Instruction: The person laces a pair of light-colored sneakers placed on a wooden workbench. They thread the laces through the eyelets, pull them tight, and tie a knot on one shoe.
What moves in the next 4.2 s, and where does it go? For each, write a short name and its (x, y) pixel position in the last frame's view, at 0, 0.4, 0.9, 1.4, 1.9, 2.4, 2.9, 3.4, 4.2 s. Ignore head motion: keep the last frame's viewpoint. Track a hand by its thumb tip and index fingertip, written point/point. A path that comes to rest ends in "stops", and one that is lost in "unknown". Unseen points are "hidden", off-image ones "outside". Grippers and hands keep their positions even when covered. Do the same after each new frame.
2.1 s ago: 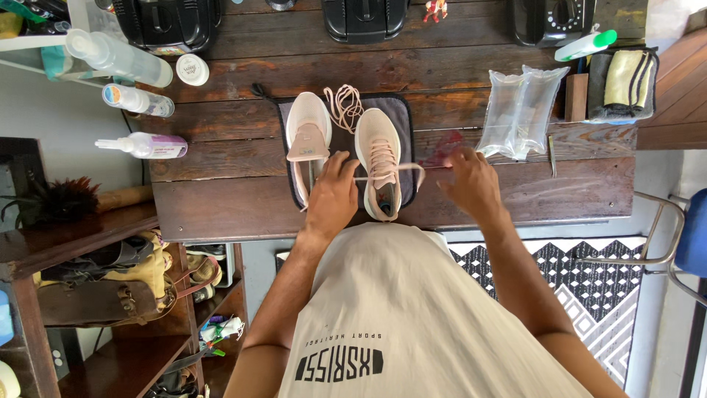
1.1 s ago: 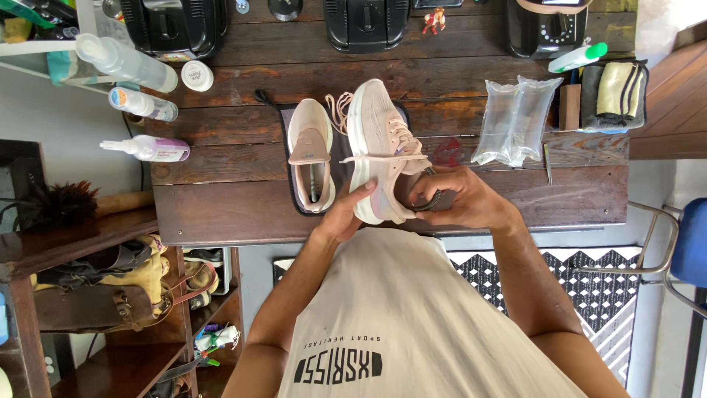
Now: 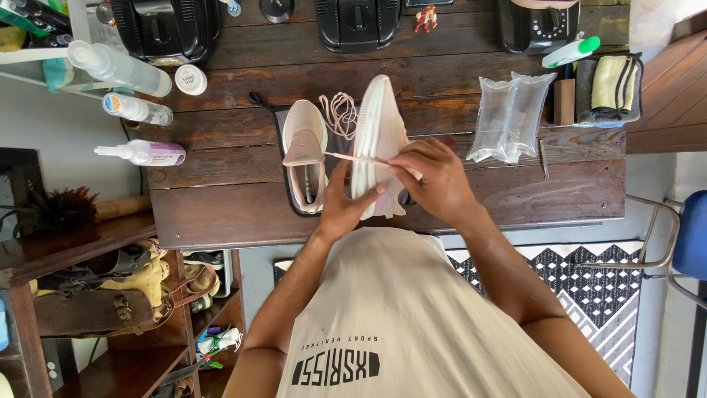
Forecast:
pale pink laced sneaker: (379, 142) (376, 141) (376, 139) (363, 146) (367, 142) (368, 142) (370, 145) (372, 153) (373, 160)
pink shoelace threaded in sneaker: (381, 164) (363, 160) (375, 166) (406, 157) (403, 159) (403, 154) (396, 157) (395, 136) (377, 163)
left hand: (386, 186)/(353, 146) (381, 189)/(347, 154) (381, 188)/(349, 149) (368, 177)/(340, 153) (371, 181)/(333, 148) (376, 184)/(337, 148) (374, 184)/(338, 150) (361, 169)/(369, 172) (357, 178)/(358, 169)
right hand: (393, 166)/(391, 165) (374, 167)/(380, 168) (376, 171)/(380, 169) (427, 167)/(426, 161) (408, 171)/(411, 172) (399, 170)/(407, 173) (392, 168)/(395, 163) (409, 168)/(421, 164) (384, 210)/(395, 204)

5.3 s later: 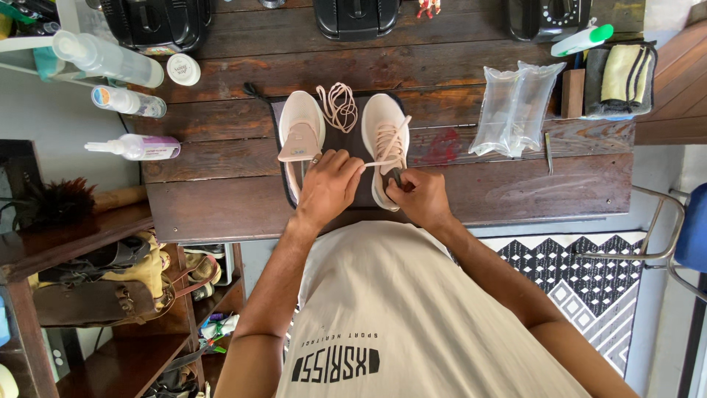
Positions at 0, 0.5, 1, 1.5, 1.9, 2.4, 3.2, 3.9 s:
pink shoelace threaded in sneaker: (384, 156) (379, 151) (388, 147) (394, 139) (396, 140) (377, 145) (382, 155) (384, 150)
left hand: (362, 165)/(357, 172) (340, 137)/(333, 147) (369, 138)/(366, 144) (381, 147)/(389, 154) (383, 138)/(395, 142) (368, 148)/(374, 144) (377, 172)/(378, 166) (379, 173)/(378, 167)
right hand: (393, 180)/(404, 194) (396, 184)/(413, 187) (396, 160)/(394, 158) (404, 137)/(400, 142) (398, 140)/(390, 149) (384, 147)/(384, 148) (385, 169)/(386, 167) (384, 172)/(385, 172)

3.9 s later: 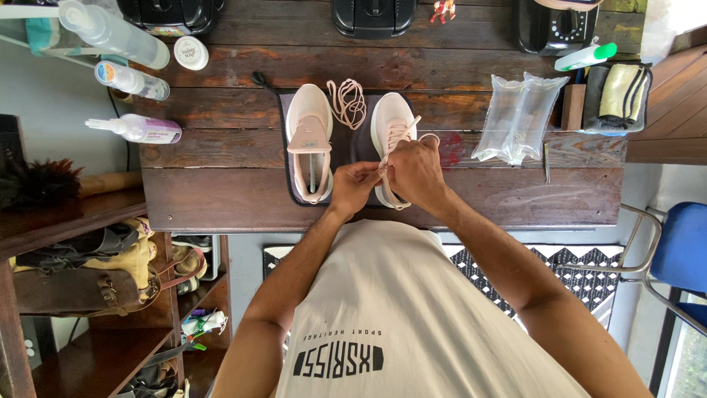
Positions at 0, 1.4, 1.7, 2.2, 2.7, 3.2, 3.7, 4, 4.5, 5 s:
pink shoelace threaded in sneaker: (394, 147) (395, 146) (395, 146) (394, 147) (386, 158) (374, 165) (395, 151) (401, 153) (399, 144) (395, 149)
left hand: (386, 171)/(385, 165) (381, 174)/(382, 166) (380, 173)/(381, 164) (378, 167)/(383, 164) (363, 167)/(369, 168) (330, 158)/(338, 157) (376, 165)/(382, 158) (396, 165)/(399, 159) (392, 150)/(393, 160) (383, 169)/(382, 164)
right hand: (391, 171)/(392, 170) (383, 175)/(391, 175) (383, 172)/(390, 171) (388, 172)/(393, 169) (385, 172)/(391, 169) (381, 175)/(387, 169) (433, 148)/(427, 143) (412, 160)/(411, 155) (408, 160)/(412, 162) (404, 148)/(397, 145)

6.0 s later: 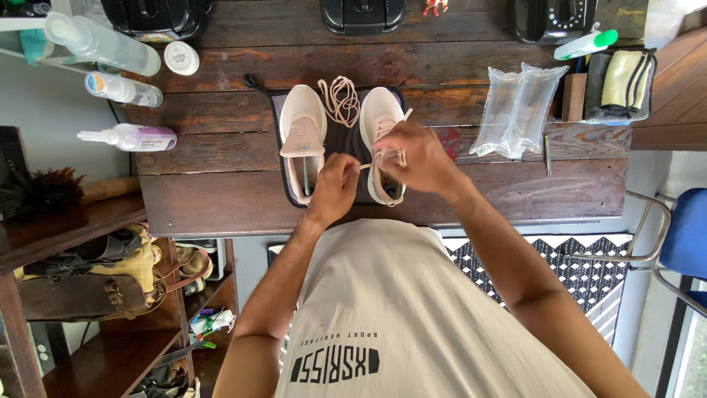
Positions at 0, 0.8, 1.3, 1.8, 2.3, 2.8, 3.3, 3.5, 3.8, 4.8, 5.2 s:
pink shoelace threaded in sneaker: (382, 154) (385, 144) (389, 147) (403, 154) (411, 143) (417, 159) (402, 166) stops
left hand: (357, 167)/(358, 166) (381, 161)/(389, 136) (413, 177)/(395, 120) (403, 175)/(407, 151) (407, 146)/(412, 152) (417, 159)/(414, 160) (401, 169)/(395, 172) (403, 171)/(397, 174) (400, 173)/(396, 172) (401, 161)/(393, 165) (403, 163)/(390, 165)
right hand: (386, 164)/(379, 152) (389, 150)/(398, 150) (383, 149)/(390, 156) (419, 137)/(425, 156) (433, 125)/(428, 143) (398, 167)/(406, 158) (401, 165)/(403, 161) (405, 169)/(404, 161) (406, 167)/(404, 160) stops

